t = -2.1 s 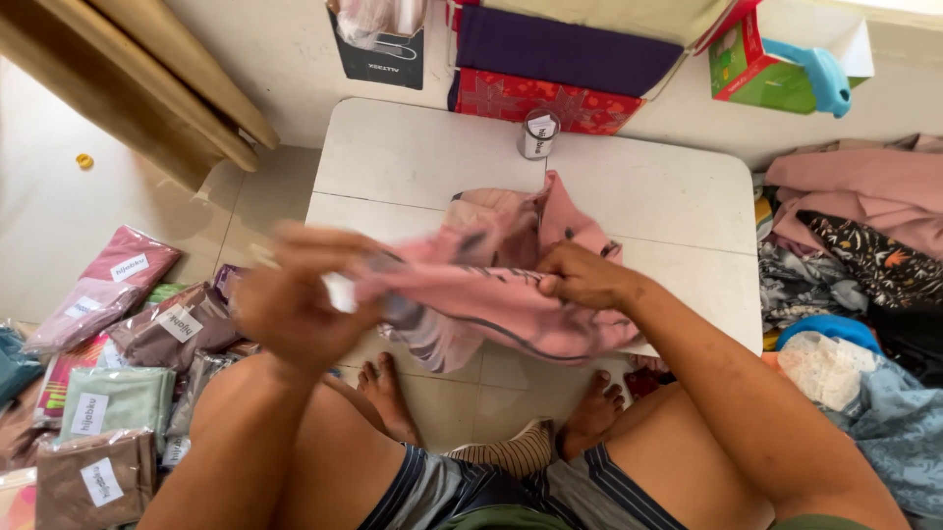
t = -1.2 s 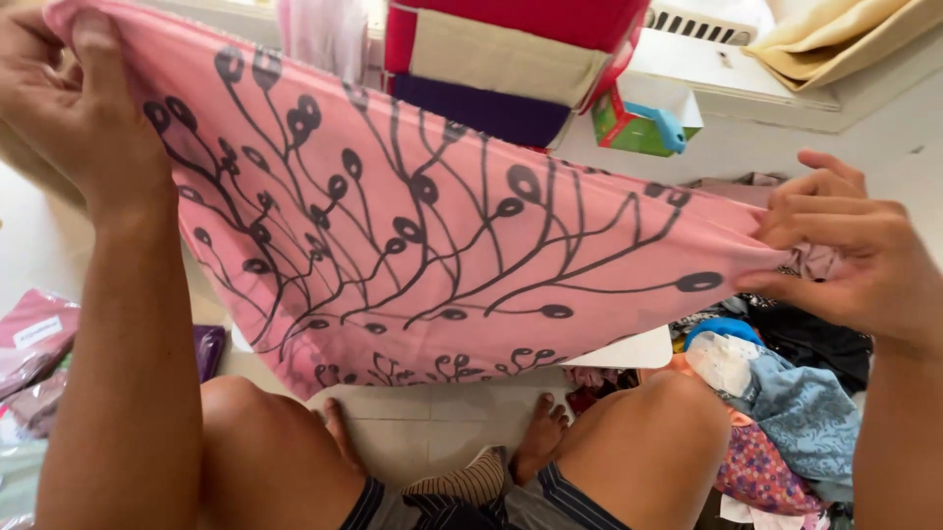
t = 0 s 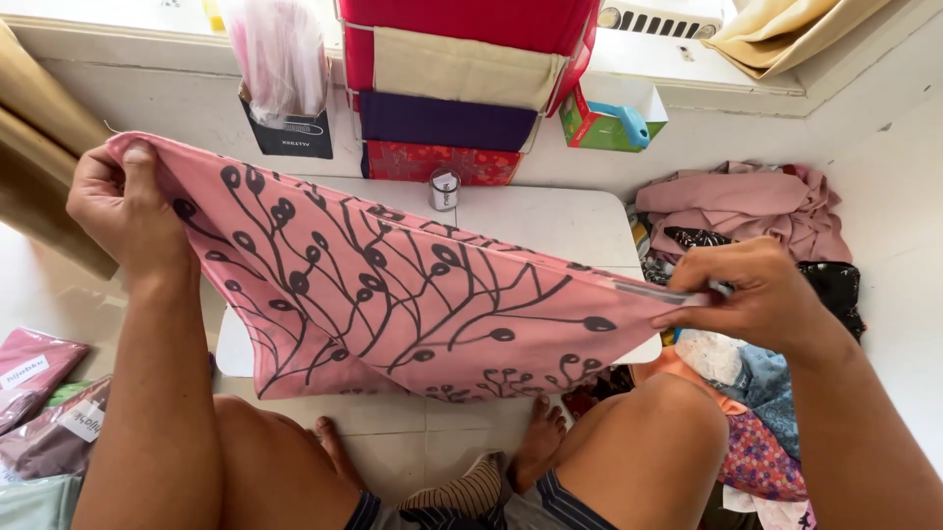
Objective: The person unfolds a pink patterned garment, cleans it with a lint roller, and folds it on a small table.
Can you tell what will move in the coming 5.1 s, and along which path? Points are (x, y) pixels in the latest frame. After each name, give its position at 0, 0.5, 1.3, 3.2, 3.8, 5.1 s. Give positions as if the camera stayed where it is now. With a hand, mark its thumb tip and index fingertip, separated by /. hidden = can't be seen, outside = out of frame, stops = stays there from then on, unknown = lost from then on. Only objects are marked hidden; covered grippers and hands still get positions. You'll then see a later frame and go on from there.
pink patterned scarf: (405, 294) (365, 312) (406, 279) (467, 274) (444, 315) (435, 295)
left hand: (133, 147)/(142, 153) (107, 152)/(121, 145) (99, 127)/(134, 142) (139, 386)/(155, 361) (272, 292)/(267, 293) (322, 330)/(339, 249)
right hand: (661, 332)/(686, 308) (599, 419)/(620, 413) (657, 288)/(662, 269) (759, 356)/(752, 355) (624, 304)/(619, 299) (528, 314)/(520, 240)

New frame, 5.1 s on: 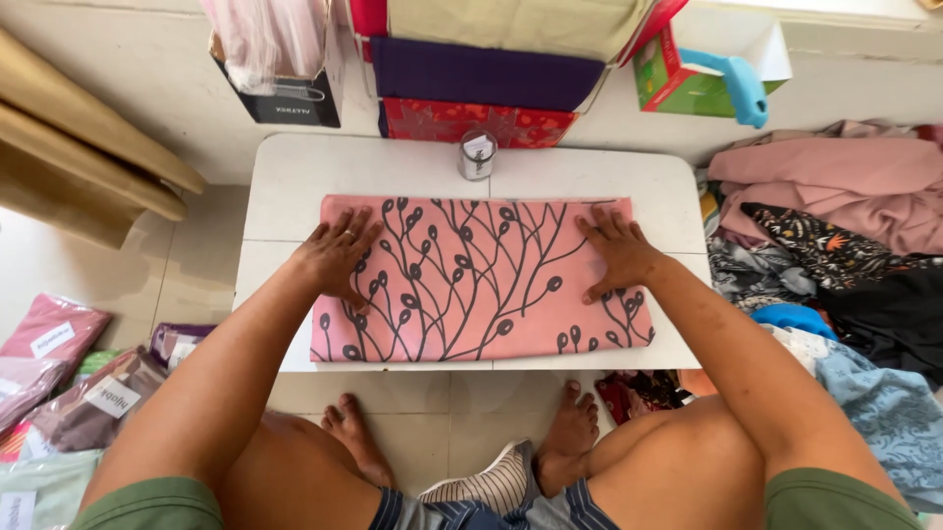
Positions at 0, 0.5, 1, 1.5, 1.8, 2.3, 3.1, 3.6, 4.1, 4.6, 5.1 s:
blue lint roller: (728, 72) (728, 72) (692, 208) (623, 222) (627, 286) (622, 271) (617, 293) (599, 315) (603, 303) (589, 310) (547, 318)
left hand: (361, 309)/(378, 223) (376, 276)/(377, 246) (400, 282)/(394, 240) (380, 307)/(384, 274) (376, 301)/(372, 274) (371, 296)/(367, 271) (351, 336)/(360, 321) (339, 347)/(347, 330) (325, 352)/(338, 330) (315, 356)/(332, 331) (307, 313)/(313, 290)
right hand: (581, 304)/(578, 219) (720, 77)/(800, 41) (712, 222)/(730, 203) (652, 240)/(655, 221) (659, 271)/(664, 269) (651, 268)/(662, 264) (650, 302)/(654, 294) (631, 323)/(616, 300) (649, 306)/(618, 285) (639, 315)/(609, 297) (583, 319)/(560, 301)

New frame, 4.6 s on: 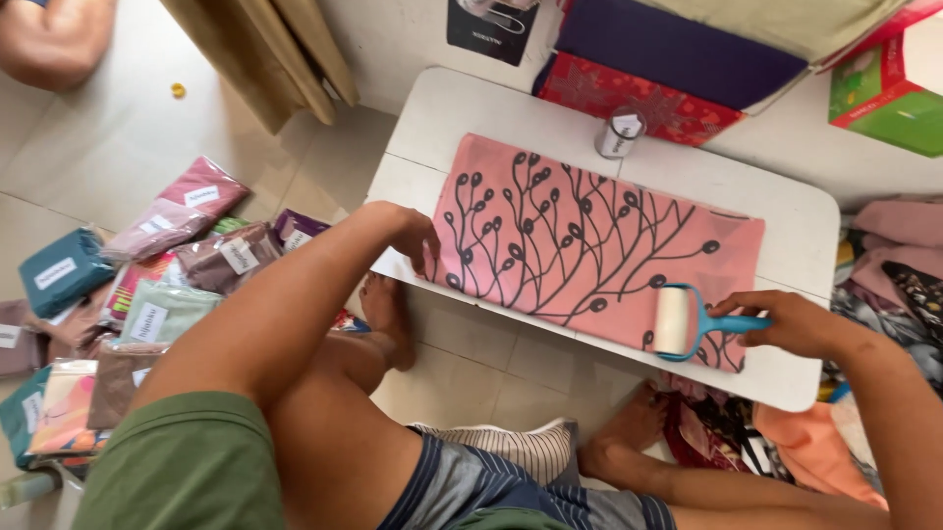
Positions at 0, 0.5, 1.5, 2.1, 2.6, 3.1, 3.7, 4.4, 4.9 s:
blue lint roller: (694, 322) (654, 310) (487, 268) (765, 350) (658, 277) (480, 203) (465, 202) (483, 165) (662, 216)
left hand: (414, 273)/(433, 258) (419, 233)/(429, 214) (456, 234)/(468, 235) (438, 253)/(456, 252) (440, 228)/(449, 217) (427, 222)/(443, 223) (434, 231)/(434, 224) (447, 240)/(459, 234) (427, 242)/(443, 260)
right hand: (749, 346)/(719, 318) (692, 324)/(670, 300) (514, 286)/(501, 265) (816, 377)/(785, 345) (689, 292)/(673, 270) (505, 214)/(491, 199) (492, 214)/(477, 197) (512, 166)/(495, 153) (695, 224)/(677, 207)

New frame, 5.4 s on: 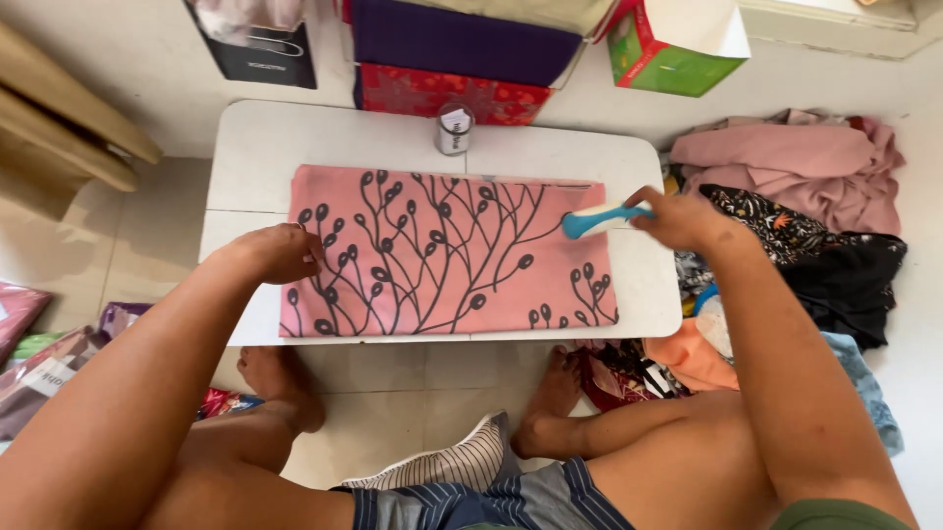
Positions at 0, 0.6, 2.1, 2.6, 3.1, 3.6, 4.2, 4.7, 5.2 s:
blue lint roller: (600, 221) (582, 200) (581, 308) (528, 241) (525, 233) (486, 261) (452, 212) (440, 171) (389, 180)
left hand: (316, 273)/(317, 263) (319, 274)/(322, 256) (305, 310)/(313, 294) (304, 312)/(312, 292) (298, 298)/(301, 279) (299, 297)/(302, 274) stops
right hand: (634, 223)/(629, 210) (607, 209)/(618, 200) (605, 293)/(617, 287) (552, 245)/(562, 225) (543, 239)/(554, 209) (517, 257)/(523, 237) (476, 211)/(480, 190) (473, 178)/(473, 160) (413, 193)/(417, 178)

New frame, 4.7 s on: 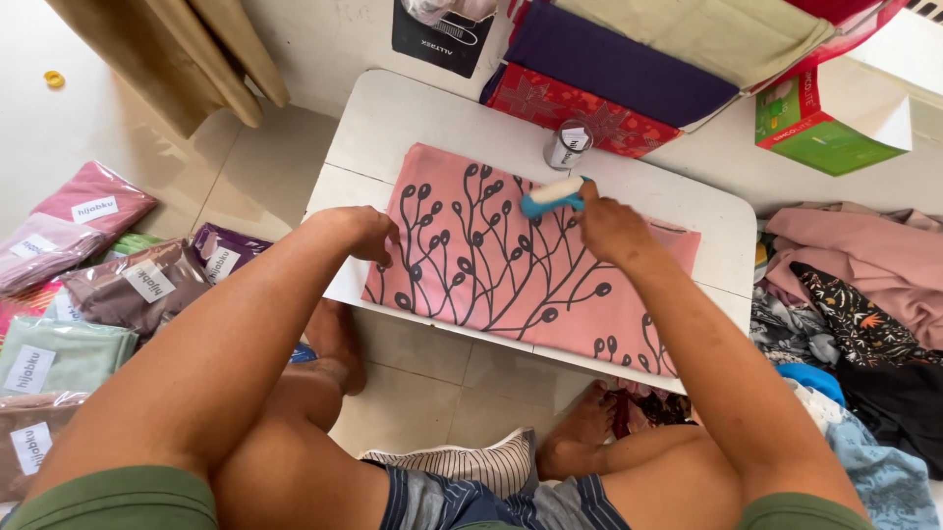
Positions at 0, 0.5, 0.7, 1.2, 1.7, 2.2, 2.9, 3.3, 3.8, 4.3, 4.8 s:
blue lint roller: (554, 197) (507, 191) (493, 172) (462, 192) (424, 192) (418, 223) (696, 316) (606, 305) (397, 269) (477, 304) (671, 370)
left hand: (384, 269)/(392, 246) (386, 273)/(393, 246) (387, 271)/(392, 247) (396, 273)/(399, 250) (377, 257)/(381, 240) (358, 241)/(355, 221) (390, 257)/(395, 246) (391, 251)/(387, 232) (387, 239)/(385, 219) (386, 273)/(394, 262) (386, 271)/(393, 266)
right hand: (585, 214)/(588, 197) (526, 211)/(532, 197) (516, 186)/(520, 174) (490, 200)/(492, 189) (444, 181)/(447, 170) (450, 226)/(441, 212) (732, 341)/(716, 316) (636, 318)/(621, 300) (432, 284)/(413, 260) (514, 327)/(495, 302) (707, 395)/(692, 369)

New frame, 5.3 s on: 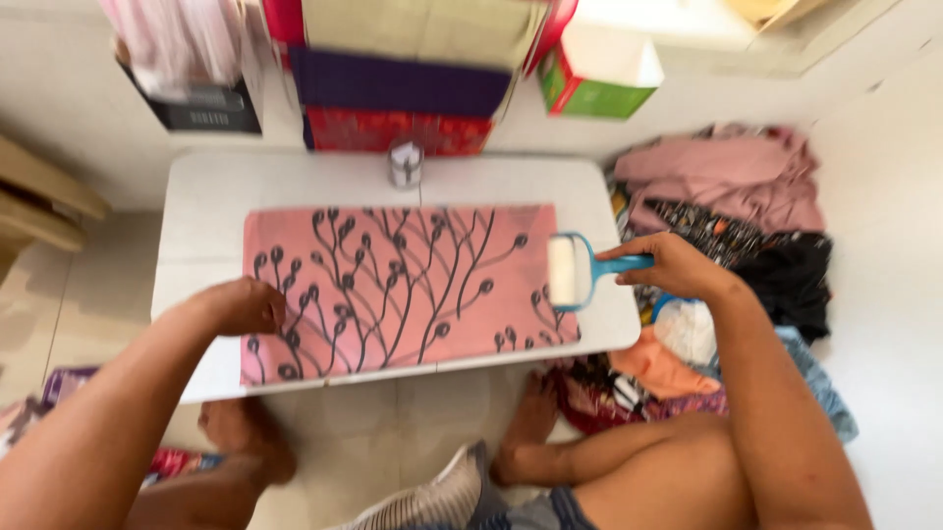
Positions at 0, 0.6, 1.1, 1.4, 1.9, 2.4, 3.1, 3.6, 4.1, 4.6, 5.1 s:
pink patterned scarf: (407, 290) (407, 290) (407, 290) (414, 286) (412, 271) (415, 277) (414, 302) (404, 282) (405, 279) (405, 300) (405, 300)
blue lint roller: (585, 269) (623, 99) (617, 97) (617, 97) (617, 97) (617, 97) (617, 97) (617, 97) (617, 97) (617, 97) (618, 67)
left hand: (269, 335)/(281, 331) (307, 356)/(303, 359) (286, 393)/(294, 362) (284, 378)/(277, 371) (276, 343)/(283, 330) (257, 297)/(246, 293) (230, 246)/(222, 239) (254, 229)/(237, 189) (251, 338)/(279, 265) (268, 355)/(280, 275) (258, 346)/(254, 300)
right hand: (621, 288)/(606, 260) (622, 123)/(671, 68) (526, 370)/(508, 330) (552, 361)/(529, 324) (565, 320)/(558, 314) (562, 301)/(574, 286) (580, 231)/(578, 230) (538, 219)/(556, 177) (544, 327)/(509, 252) (533, 216)/(537, 180) (638, 80)/(660, 63)

